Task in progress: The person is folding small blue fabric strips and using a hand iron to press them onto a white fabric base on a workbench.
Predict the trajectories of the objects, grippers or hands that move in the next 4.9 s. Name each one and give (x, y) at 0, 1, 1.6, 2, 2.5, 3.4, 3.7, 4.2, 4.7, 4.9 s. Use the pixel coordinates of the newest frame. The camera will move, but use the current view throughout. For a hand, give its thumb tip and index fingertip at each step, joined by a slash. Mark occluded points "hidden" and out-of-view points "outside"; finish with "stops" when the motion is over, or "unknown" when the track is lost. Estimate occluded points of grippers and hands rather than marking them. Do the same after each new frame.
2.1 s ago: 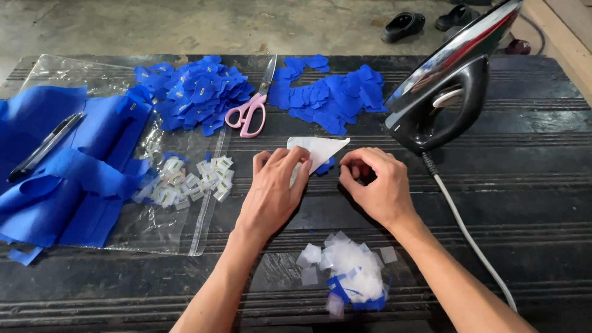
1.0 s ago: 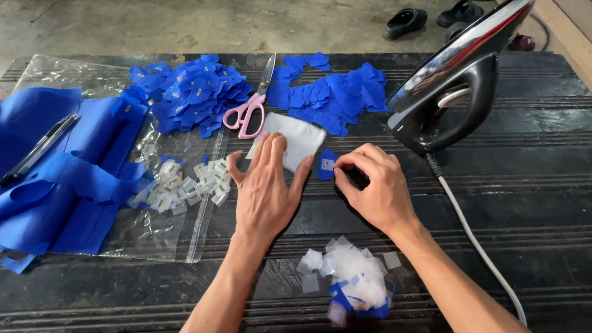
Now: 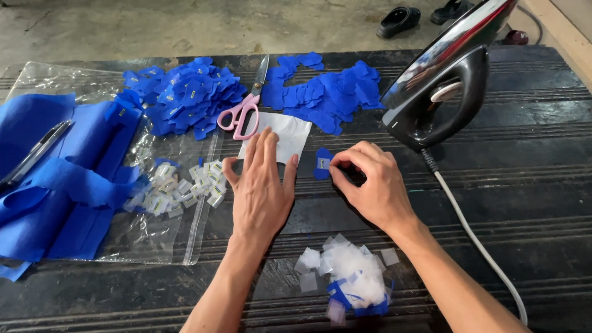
small blue fabric piece: (323, 164) (320, 166) (322, 166) (323, 170) (318, 162) (317, 162) (311, 165) stops
small clear transfer film square: (324, 164) (319, 166) (332, 179) (333, 234) hidden hidden hidden hidden hidden hidden
left hand: (297, 156)/(279, 144) (317, 178)/(316, 156) (317, 176)/(316, 158) (316, 176)/(315, 165) (310, 167)/(313, 156) (306, 169)/(301, 130) (309, 169)/(298, 129) (305, 168)/(302, 134) stops
right hand: (330, 169)/(332, 167) (324, 170)/(325, 160) (336, 181)/(337, 177) (344, 234)/(341, 226) (337, 169)/(335, 161) (318, 167)/(322, 141) (313, 169)/(314, 150) (314, 165)/(314, 149) stops

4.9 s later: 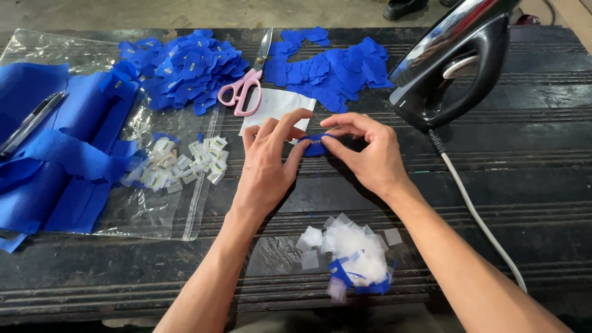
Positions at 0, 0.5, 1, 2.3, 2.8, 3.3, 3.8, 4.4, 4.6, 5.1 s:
small blue fabric piece: (315, 143) (315, 144) (301, 129) hidden hidden hidden hidden hidden hidden hidden
small blue fabric piece: hidden hidden hidden hidden (331, 107) (322, 144) stops
left hand: (309, 141)/(309, 111) (309, 140)/(313, 114) (293, 127)/(291, 124) (309, 134)/(315, 113) (322, 133)/(331, 114) (323, 155)/(321, 164) (317, 153)/(318, 158) (295, 145)/(296, 144) (243, 143)/(237, 131) (222, 147)/(212, 138)
right hand: (320, 141)/(321, 125) (319, 144)/(320, 126) (326, 132)/(325, 122) (329, 128)/(335, 101) (347, 127)/(342, 109) (337, 129)/(330, 120) (326, 148)/(323, 138) stops

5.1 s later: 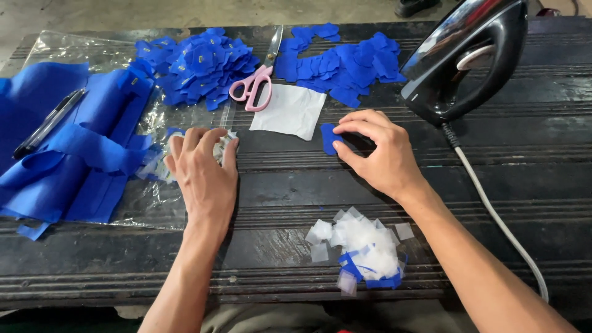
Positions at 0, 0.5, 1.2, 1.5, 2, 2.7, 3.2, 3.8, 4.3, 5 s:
small clear transfer label: hidden hidden hidden hidden (226, 121) (339, 118) (339, 126) (341, 123) (330, 136) (331, 136)
left hand: (233, 141)/(224, 132) (225, 128)/(217, 117) (222, 133)/(225, 129) (226, 136)/(227, 134) (224, 122)/(225, 120) (332, 122)/(335, 113) (333, 127)/(336, 117) (322, 127)/(324, 119) (327, 148)/(326, 129) (328, 149)/(329, 127)
right hand: (332, 141)/(337, 133) (333, 140)/(336, 133) (333, 141)/(336, 133) (333, 141)/(336, 134) (338, 137)/(336, 133) (348, 121)/(345, 123) (338, 131)/(341, 120) (345, 130)/(345, 124) (336, 138)/(333, 132) (335, 141)/(331, 126)

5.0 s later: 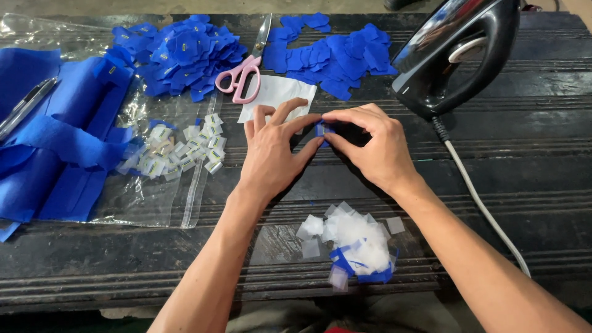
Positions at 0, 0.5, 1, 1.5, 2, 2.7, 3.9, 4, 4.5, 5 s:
white pressing cloth: (278, 97) (278, 97) (278, 97) (278, 97) (278, 97) (278, 100) (322, 128) stops
left hand: (319, 142)/(320, 119) (319, 141)/(320, 119) (318, 141)/(319, 120) (318, 141)/(320, 119) (317, 142)/(319, 119) (291, 134)/(282, 107) (296, 131)/(293, 120) stops
right hand: (327, 134)/(323, 119) (325, 136)/(323, 117) (326, 135)/(325, 117) (327, 135)/(324, 116) (332, 136)/(331, 115) (336, 127)/(334, 114) (357, 106)/(349, 113) (355, 111)/(352, 116) (346, 130)/(350, 122) (453, 88)/(477, 107)

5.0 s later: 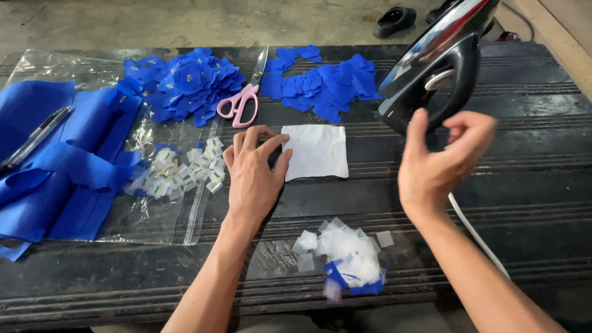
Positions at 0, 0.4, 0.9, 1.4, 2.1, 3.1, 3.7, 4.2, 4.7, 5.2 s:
black and chrome clothes iron: (435, 71) (437, 67) (400, 78) (390, 139) (395, 161) (393, 160) (384, 158) (385, 157) (432, 107) (439, 72)
right hand: (426, 113)/(448, 129) (441, 91)/(455, 92) (416, 67)/(426, 70) (372, 114)/(395, 112) (375, 150)/(398, 129) (374, 150)/(394, 123) (370, 148)/(391, 121) (370, 148)/(389, 124) (433, 72)/(444, 74) (472, 54)/(474, 62)

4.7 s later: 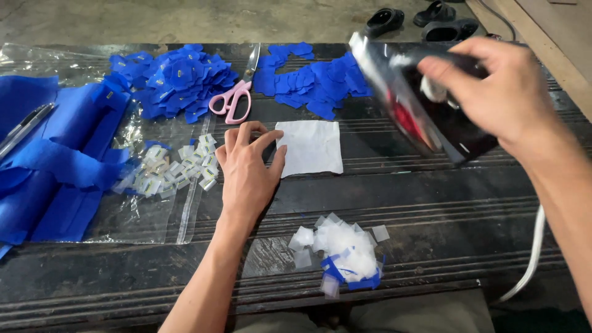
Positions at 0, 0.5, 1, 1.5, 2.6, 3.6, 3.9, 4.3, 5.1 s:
white pressing cloth: (309, 148) (309, 148) (309, 148) (311, 143) (294, 129) (273, 115) stops
black and chrome clothes iron: (426, 100) (433, 66) (425, 74) stops
left hand: (283, 149)/(282, 135) (283, 149)/(282, 135) (281, 145)/(272, 120) (325, 175)/(314, 144) (292, 144)/(293, 146) (292, 132)/(274, 126) (313, 153)/(306, 143) (309, 159)/(306, 146) (308, 161)/(309, 144)
right hand: (425, 66)/(437, 69) (464, 48)/(465, 56) (452, 66)/(454, 79) (446, 83)/(484, 88) (329, 160)/(321, 151) (327, 162)/(321, 151) (323, 158)/(323, 151) (321, 147)/(319, 137) (317, 151)/(319, 142)

